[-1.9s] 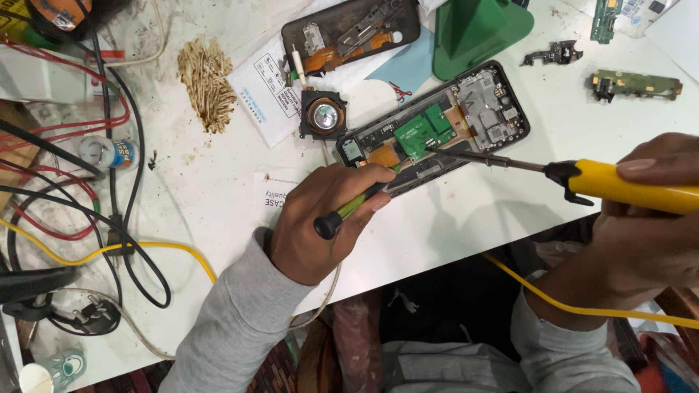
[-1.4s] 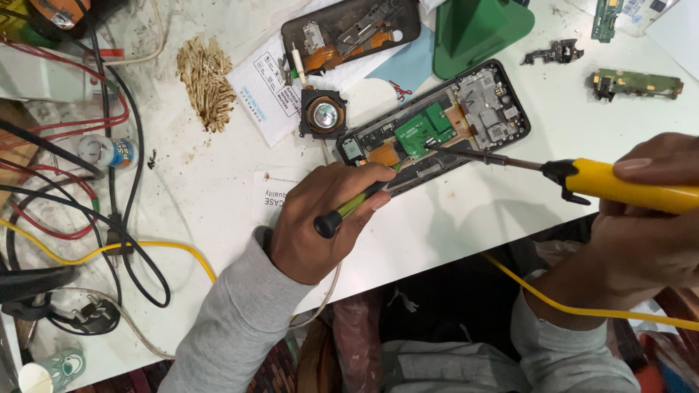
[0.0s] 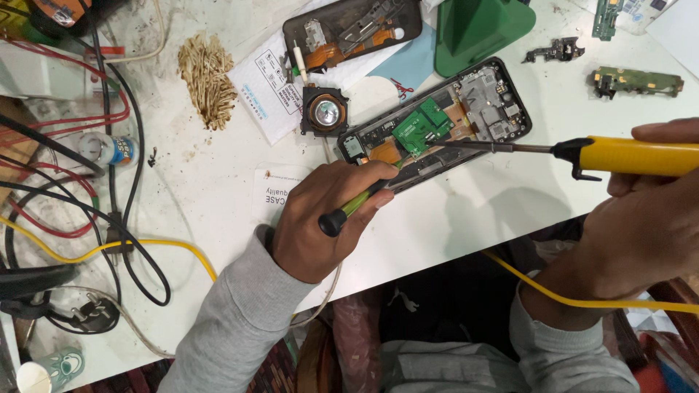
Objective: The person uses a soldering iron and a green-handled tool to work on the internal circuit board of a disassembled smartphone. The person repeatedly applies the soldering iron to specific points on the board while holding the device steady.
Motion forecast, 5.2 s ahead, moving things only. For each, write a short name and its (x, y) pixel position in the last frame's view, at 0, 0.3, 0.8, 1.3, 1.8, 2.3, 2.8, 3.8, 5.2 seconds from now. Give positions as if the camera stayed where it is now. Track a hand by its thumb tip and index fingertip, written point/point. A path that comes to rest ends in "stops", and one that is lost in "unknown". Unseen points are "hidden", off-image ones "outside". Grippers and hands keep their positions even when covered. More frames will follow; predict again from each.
yellow soldering iron: (603, 154) (583, 159) (592, 165) (596, 166) (582, 165) (594, 173) (595, 175) (586, 167) (614, 166)
right hand: (662, 148)/(651, 141) (663, 146)/(638, 147) (667, 155)/(631, 151) (676, 162)/(638, 155) (690, 180)/(630, 169) (663, 159)/(643, 153) (657, 160)/(647, 164) (663, 181)/(645, 171) (651, 164)/(654, 157)

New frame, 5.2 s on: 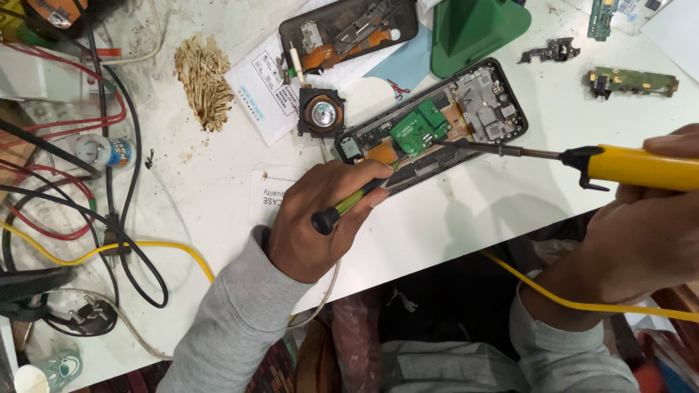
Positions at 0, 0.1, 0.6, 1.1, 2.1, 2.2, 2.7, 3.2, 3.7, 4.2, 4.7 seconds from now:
yellow soldering iron: (612, 164) (615, 164) (610, 168) (612, 170) (620, 152) (646, 160) (672, 138) (672, 90) (667, 83) (686, 81) (697, 86)
green and black screwdriver: (354, 199) (355, 198) (356, 199) (354, 198) (355, 196) (354, 197) (352, 198) (354, 202) (360, 210) (371, 211) (379, 195)
small green circuit board: (421, 128) (421, 128) (421, 128) (421, 128) (421, 128) (421, 128) (421, 128) (423, 121) (439, 125) (467, 129) (480, 106)
left hand: (383, 197)/(379, 168) (384, 197)/(380, 168) (384, 197)/(380, 168) (384, 197)/(380, 168) (384, 195)/(380, 168) (384, 195)/(380, 168) (381, 196)/(380, 168) (381, 196)/(379, 170) (384, 205)/(393, 178) (386, 206)/(414, 174) (378, 206)/(416, 180)
right hand: (649, 161)/(652, 154) (659, 155)/(654, 147) (654, 165)/(652, 163) (645, 170)/(658, 168) (677, 165)/(669, 148) (685, 176)/(666, 171) (676, 185)/(666, 170) outside/(675, 140) outside/(697, 129) outside outside

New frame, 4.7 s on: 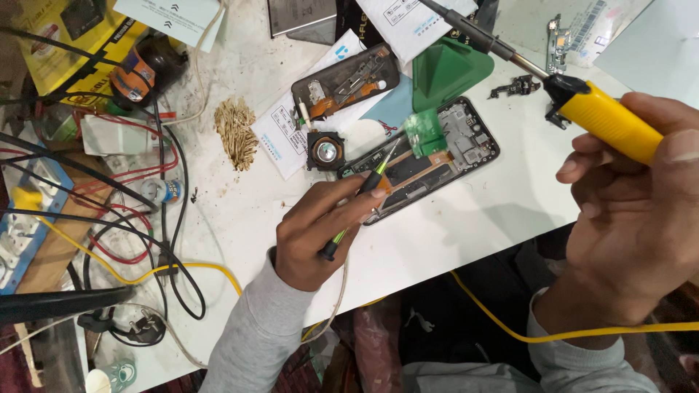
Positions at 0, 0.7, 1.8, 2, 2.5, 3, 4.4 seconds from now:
yellow soldering iron: (583, 103) (589, 101) (608, 114) (614, 112) (614, 107) (625, 107) (619, 105)
green and black screwdriver: (356, 203) (348, 203) (348, 136) (342, 138) (351, 157) (372, 162) (374, 197)
small green circuit board: (425, 133) (435, 129) (432, 140) (431, 146) (449, 141) (458, 152) (433, 158)
left hand: (360, 214)/(377, 187) (361, 201)/(355, 173) (361, 136)/(366, 123) (357, 140)/(364, 128) (365, 161)/(373, 146) (386, 169)/(394, 146) (387, 191)/(395, 181)
right hand: (674, 165)/(623, 134) (684, 154)/(628, 131) outside/(649, 147) outside/(653, 147) outside/(652, 146) outside/(662, 146) outside/(652, 142)

